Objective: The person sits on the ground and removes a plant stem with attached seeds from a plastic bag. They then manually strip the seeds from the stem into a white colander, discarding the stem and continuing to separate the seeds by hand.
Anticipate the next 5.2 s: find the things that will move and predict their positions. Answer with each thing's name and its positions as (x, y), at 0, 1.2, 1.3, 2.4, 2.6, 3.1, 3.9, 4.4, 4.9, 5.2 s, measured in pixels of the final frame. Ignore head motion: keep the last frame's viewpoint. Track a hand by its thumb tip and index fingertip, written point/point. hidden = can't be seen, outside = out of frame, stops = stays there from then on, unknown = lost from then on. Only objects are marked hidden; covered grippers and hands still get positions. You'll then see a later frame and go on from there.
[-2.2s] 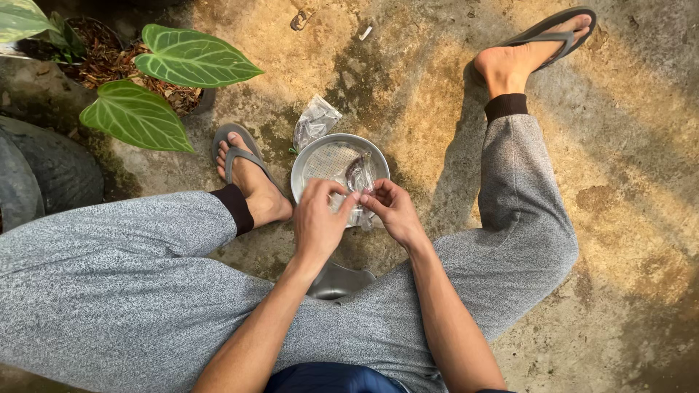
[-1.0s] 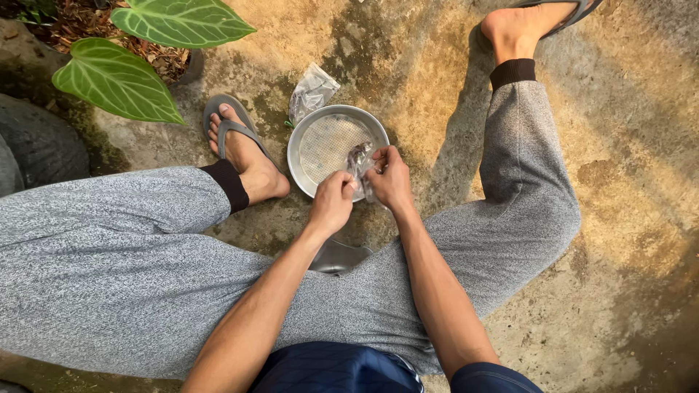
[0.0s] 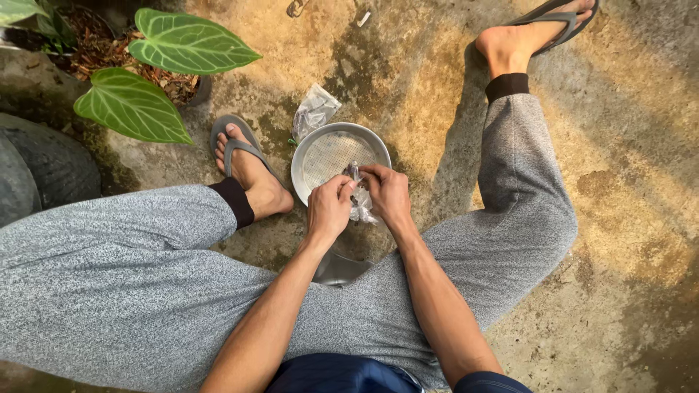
clear plastic bag: (359, 196) (341, 203) (343, 203) (350, 194) (349, 196) (328, 197) (328, 185) (329, 184) (325, 177) (323, 180)
dark seed stem with green leaf: (352, 175) (339, 181) (343, 175) (356, 166) (360, 167) (350, 177) (351, 174) (351, 175) (348, 175) (340, 179)
left hand: (353, 182)/(351, 181) (320, 168)/(320, 173) (325, 164)/(323, 168) (345, 174)/(346, 179) (349, 191)/(345, 185) (336, 180)/(335, 183) (323, 165)/(329, 168) (339, 169)/(327, 169) (333, 171)/(320, 164) (327, 167)/(316, 163)
right hand: (368, 175)/(364, 169) (345, 177)/(348, 185) (340, 183)/(348, 188) (354, 170)/(354, 182) (358, 165)/(357, 177) (355, 175)/(362, 171) (348, 178)/(349, 168) (346, 181)/(350, 170) (343, 178)/(348, 172) (342, 180)/(344, 174)

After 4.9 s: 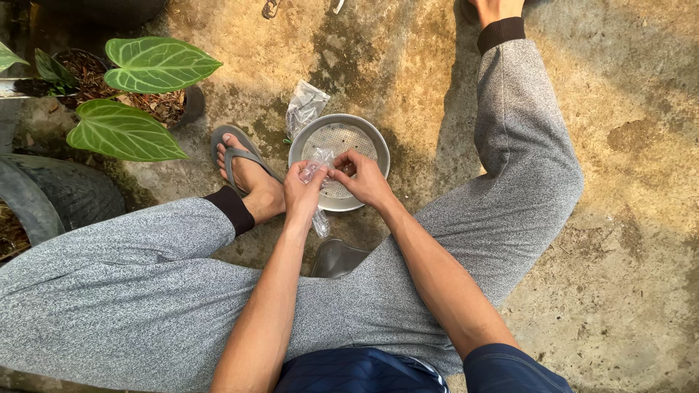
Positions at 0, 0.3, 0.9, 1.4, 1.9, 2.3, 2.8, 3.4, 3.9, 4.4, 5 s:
clear plastic bag: (317, 175) (314, 177) (474, 329) (403, 263) (325, 191) (314, 175) (315, 173) (314, 175) (320, 169) stops
dark seed stem with green leaf: (339, 168) (330, 174) hidden hidden (349, 184) (337, 172) (328, 161) stops
left hand: (323, 168)/(312, 162) (316, 165)/(308, 162) (453, 293)/(443, 280) (470, 326)/(466, 324) (322, 176)/(332, 175) (323, 173)/(322, 167) (325, 171)/(305, 162) (314, 166)/(307, 163) (317, 168)/(303, 157) (328, 180)/(312, 162) (316, 175)/(310, 163)
right hand: (333, 173)/(339, 165) (331, 175)/(334, 168) (451, 322)/(453, 322) (435, 341)/(436, 342) (364, 182)/(360, 178) (337, 174)/(336, 163) (334, 173)/(333, 167) (334, 175)/(336, 174) (344, 168)/(336, 168) (336, 168)/(337, 161) (342, 162)/(338, 165)

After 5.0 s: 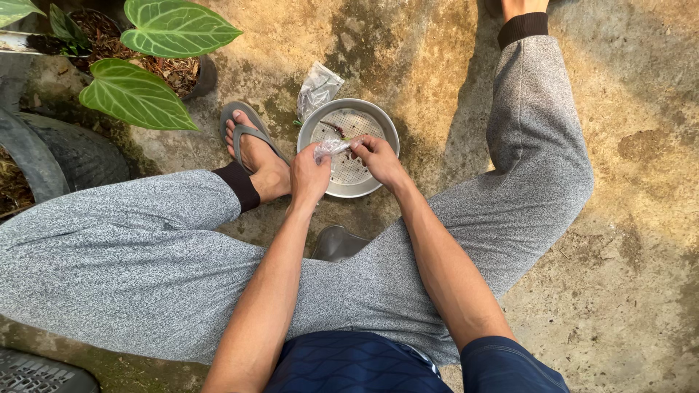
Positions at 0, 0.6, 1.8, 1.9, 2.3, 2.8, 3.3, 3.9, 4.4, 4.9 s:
round white colander: (348, 147) (348, 147) (348, 147) (348, 147) (343, 156) (349, 163) (353, 145) stops
clear plastic bag: (331, 148) (330, 150) (299, 140) (282, 135) (265, 127) (260, 120) (309, 130) (334, 146) stops
left hand: (327, 155)/(321, 143) (322, 151)/(319, 145) (298, 136)/(301, 136) (281, 132)/(277, 130) (257, 123)/(262, 123) (251, 129)/(251, 120) (299, 129)/(304, 126) (328, 135)/(328, 144) stops
right hand: (353, 145)/(349, 149) (353, 156)/(350, 148) (369, 154)/(351, 142) (368, 151)/(355, 144) (388, 150)/(407, 137) (402, 161)/(409, 150) (343, 153)/(348, 133) (341, 169)/(339, 159) (345, 170)/(339, 157) (334, 175)/(339, 166)

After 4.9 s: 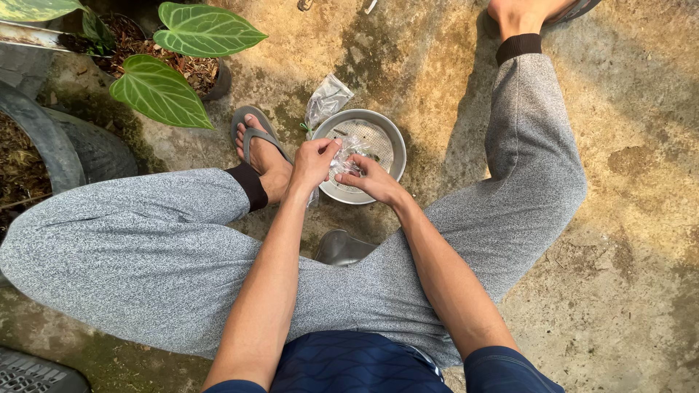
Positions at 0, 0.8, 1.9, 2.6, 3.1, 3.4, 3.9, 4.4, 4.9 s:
round white colander: (357, 156) (357, 156) (357, 153) (407, 194) (381, 271) (393, 290) (400, 270) stops
clear plastic bag: (344, 156) (347, 139) (267, 124) hidden hidden hidden hidden hidden hidden
dark seed stem with green leaf: (355, 158) (361, 149) (360, 150) (360, 150) (360, 150) (395, 157) (388, 179) (391, 188) (395, 184)
left hand: (339, 141)/(339, 150) (344, 136)/(340, 135) (280, 120)/(251, 111) (323, 207)/(300, 169) (291, 261)/(285, 218) (294, 273)/(281, 235) (369, 265)/(364, 249) (386, 261)/(387, 258) (385, 259)/(391, 256)
right hand: (339, 180)/(343, 173) (365, 158)/(374, 155) (399, 157)/(407, 150) (504, 186)/(506, 173) (434, 254)/(434, 224) (384, 245)/(401, 223) (383, 268)/(391, 245) (402, 267)/(404, 246) (411, 269)/(409, 247)

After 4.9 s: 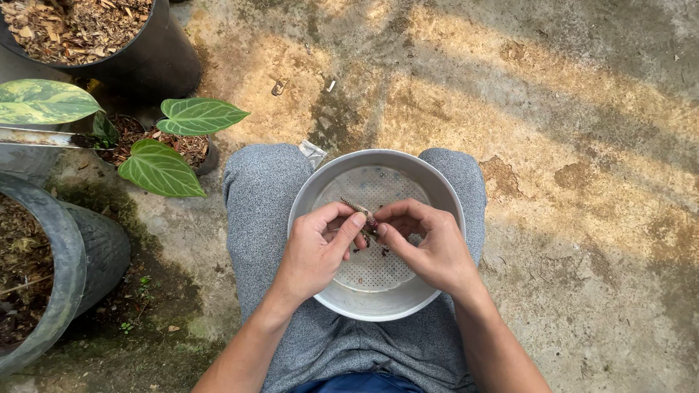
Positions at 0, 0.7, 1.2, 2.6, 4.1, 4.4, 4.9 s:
dark seed stem with green leaf: (368, 219) (374, 224) (379, 226) (379, 229) (393, 227) (392, 209) (386, 205)
left hand: (362, 219)/(366, 224) (371, 232)/(374, 219) (374, 238)/(375, 220) (377, 231)/(378, 228) (382, 238)/(388, 238) (367, 234)/(372, 225) (382, 247)/(387, 227)
right hand: (383, 229)/(380, 216) (387, 231)/(385, 216) (387, 231)/(386, 217) (383, 242)/(386, 224) (408, 229)/(405, 221) (414, 231)/(415, 221) (394, 242)/(397, 225)

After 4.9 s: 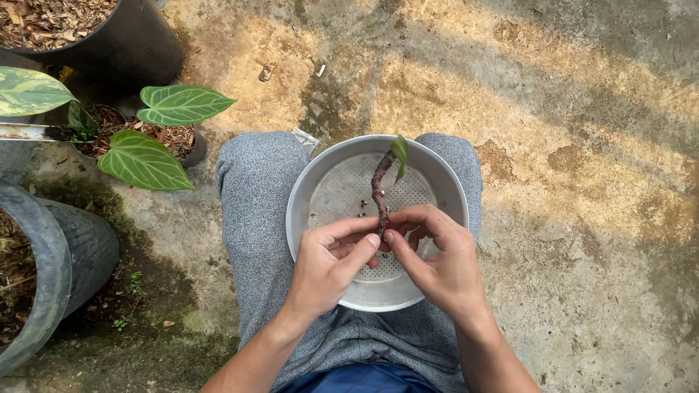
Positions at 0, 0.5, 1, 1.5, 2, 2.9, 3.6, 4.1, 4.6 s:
dark seed stem with green leaf: (379, 194) (389, 196) (383, 200) (380, 196) (385, 197) (388, 198) (394, 204) (390, 197) (376, 200)
left hand: (376, 241)/(381, 220) (379, 236)/(389, 224) (384, 238)/(391, 234) (383, 241)/(384, 226) (385, 241)/(386, 226) (372, 236)/(389, 230) (370, 236)/(389, 221) (372, 235)/(380, 226) (377, 236)/(381, 230)
right hand: (389, 235)/(392, 218) (394, 233)/(394, 218) (397, 228)/(397, 217) (397, 232)/(396, 220) (402, 234)/(400, 220) (388, 238)/(391, 216) (403, 226)/(401, 209) (394, 233)/(399, 215) (393, 238)/(391, 214)

